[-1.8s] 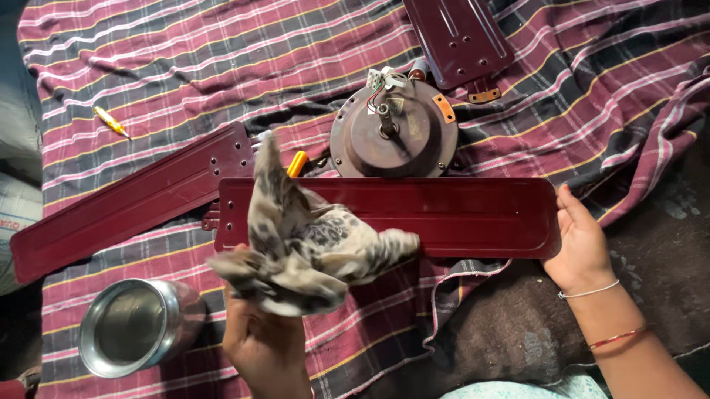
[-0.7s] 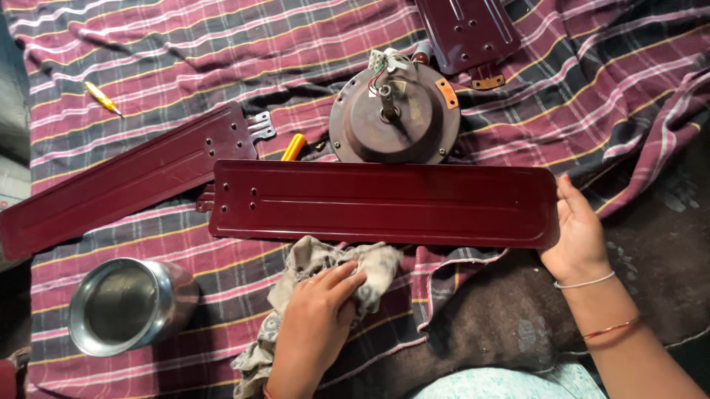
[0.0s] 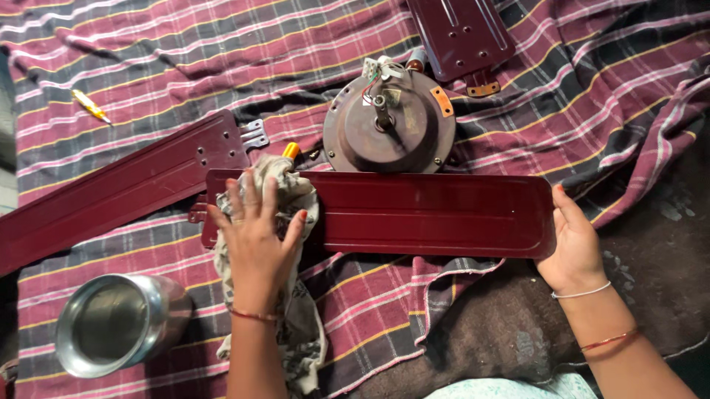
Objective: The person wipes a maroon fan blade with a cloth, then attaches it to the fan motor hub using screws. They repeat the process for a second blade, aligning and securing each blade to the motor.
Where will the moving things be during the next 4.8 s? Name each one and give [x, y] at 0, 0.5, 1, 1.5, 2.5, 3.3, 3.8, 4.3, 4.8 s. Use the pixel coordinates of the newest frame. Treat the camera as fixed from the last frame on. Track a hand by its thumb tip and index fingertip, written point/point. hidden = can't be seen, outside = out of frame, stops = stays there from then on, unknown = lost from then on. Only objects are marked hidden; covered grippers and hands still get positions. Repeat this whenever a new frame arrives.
beige patterned cloth: [275, 249] [273, 247] [298, 246] [256, 237] [243, 258] [261, 241] [339, 244] [401, 238] [436, 231]
left hand: [303, 215]/[270, 175] [301, 205]/[252, 171] [349, 214]/[309, 170] [277, 187]/[230, 156] [251, 209]/[192, 196] [308, 191]/[263, 161] [409, 218]/[376, 175] [482, 241]/[462, 182] [530, 253]/[525, 189]
right hand: [560, 189]/[532, 182] [554, 189]/[527, 182] [553, 190]/[530, 183] [547, 192]/[534, 179] [549, 191]/[539, 178] [546, 194]/[542, 181] [559, 186]/[532, 180] [566, 185]/[526, 178] [580, 183]/[532, 175]

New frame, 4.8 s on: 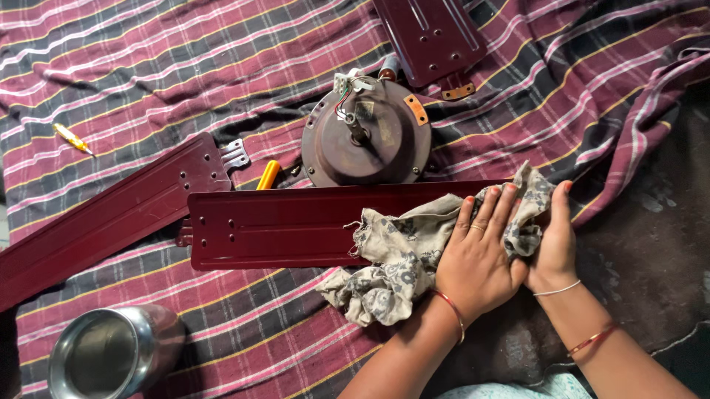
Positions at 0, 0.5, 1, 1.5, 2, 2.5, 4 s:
maroon fan blade: [364, 225] [362, 221] [360, 218] [351, 216] [354, 214] [356, 215] [359, 217]
beige patterned cloth: [427, 246] [423, 250] [423, 251] [420, 245] [418, 235] [420, 232] [262, 285]
left hand: [524, 262]/[514, 198] [523, 286]/[527, 235] [517, 288]/[526, 237] [518, 254]/[536, 203] [519, 223]/[530, 171] [518, 210]/[531, 167] [299, 282]/[274, 258]
right hand: [570, 186]/[521, 180] [570, 176]/[518, 181] [589, 177]/[506, 190] [600, 180]/[530, 194] [600, 179]/[529, 164] [603, 181]/[531, 163] [549, 175]/[513, 178]

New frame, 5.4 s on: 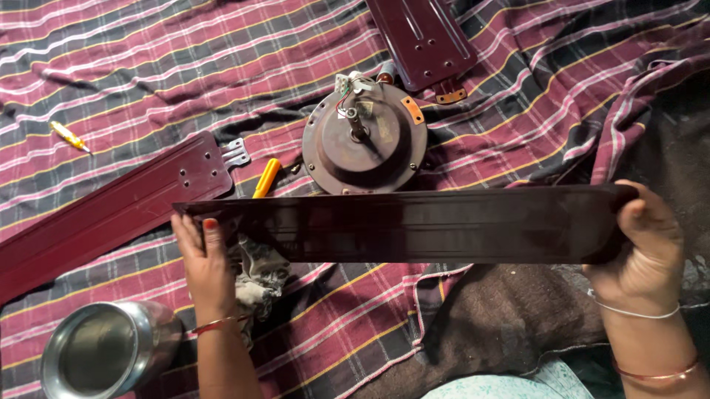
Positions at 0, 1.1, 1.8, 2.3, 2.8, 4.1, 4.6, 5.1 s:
maroon fan blade: [405, 225] [488, 256] [572, 226] [584, 241] [583, 243] [594, 238] [616, 207] [623, 204]
round fan motor hub: [364, 137] [364, 137] [364, 137] [368, 144] [367, 146] [377, 170] [377, 167] [368, 158]
left hand: [211, 222]/[173, 212] [285, 278]/[261, 242] [383, 222]/[391, 222] [383, 122]/[354, 129] [372, 132]/[358, 95] [377, 156]/[373, 153] [372, 142]/[371, 132] [364, 141]/[364, 120]
right hand: [634, 209]/[623, 200] [706, 220]/[689, 201] [512, 183]/[522, 182] [516, 195]/[529, 199] [513, 196]/[521, 199] [551, 181]/[561, 193] [580, 141]/[585, 155] [586, 137]/[587, 151]

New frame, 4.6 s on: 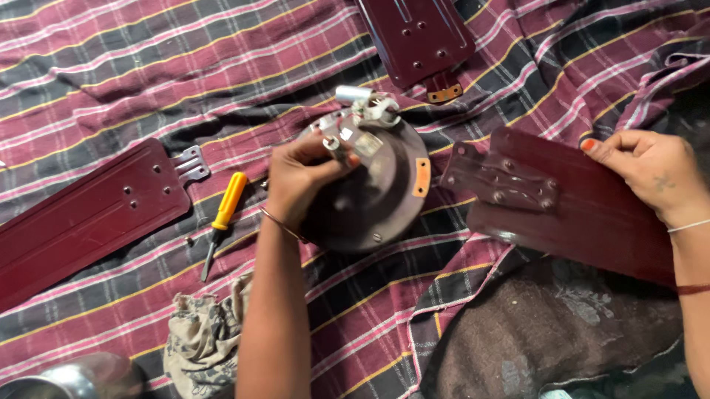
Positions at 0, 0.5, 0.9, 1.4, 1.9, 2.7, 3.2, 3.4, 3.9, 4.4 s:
maroon fan blade: [627, 222] [634, 218] [637, 205] [628, 211] [610, 188] [599, 189] [602, 196] stops
round fan motor hub: [357, 181] [346, 172] [339, 171] stops
small metal screw: hidden hidden hidden hidden hidden [393, 236] [405, 168] [408, 162] hidden hidden
left hand: [350, 163]/[348, 150] [340, 164]/[337, 135] [445, 214]/[445, 179] [432, 207]/[414, 185] [434, 206]/[436, 171] [402, 256]/[408, 231] [395, 177]/[400, 170] [401, 161]/[397, 159] [415, 162]/[410, 160] [429, 161]/[410, 155]
right hand: [591, 145]/[594, 158] [597, 139]/[596, 153] [608, 132]/[606, 148] [595, 145]/[596, 163] [562, 126]/[571, 139] [539, 131]/[545, 144] [524, 140]/[544, 156] [529, 141]/[552, 159] [534, 135]/[546, 147] [526, 139]/[553, 155]

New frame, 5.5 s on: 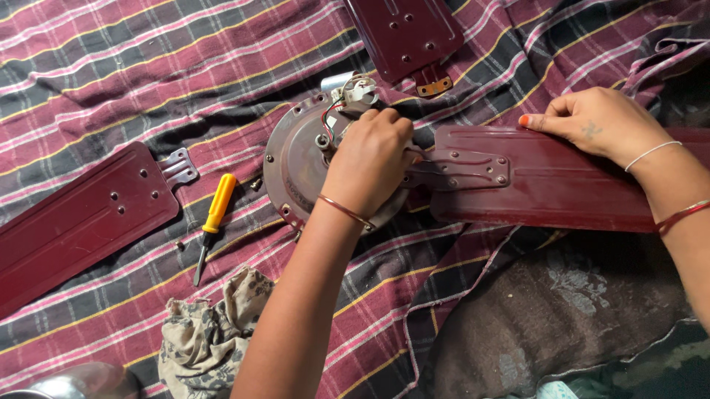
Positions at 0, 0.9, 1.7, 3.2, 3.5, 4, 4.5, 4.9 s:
left hand: [415, 159]/[405, 142] [399, 155]/[402, 153] [399, 175]/[409, 159] [413, 162]/[405, 138] [404, 171]/[421, 148] [406, 157]/[409, 136] [416, 155]/[401, 134] [401, 171]/[415, 145]

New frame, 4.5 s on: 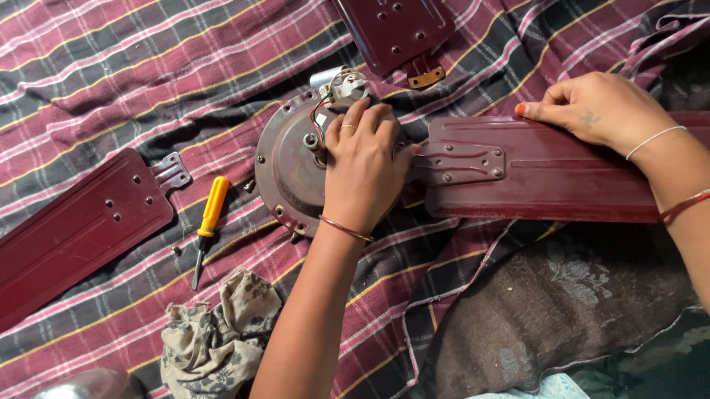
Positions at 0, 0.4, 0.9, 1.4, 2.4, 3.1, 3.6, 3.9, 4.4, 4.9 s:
small metal screw: [294, 237] [294, 237] [294, 237] [294, 237] [292, 242] [338, 230] [396, 177] stops
left hand: [410, 149]/[393, 129] [395, 167]/[408, 140] [391, 158]/[410, 137] [394, 156]/[405, 143] [294, 236]/[287, 226] [340, 236]/[333, 216] [391, 181]/[392, 179] [398, 176]/[389, 177] [394, 185]/[404, 171] [400, 180]/[398, 169]

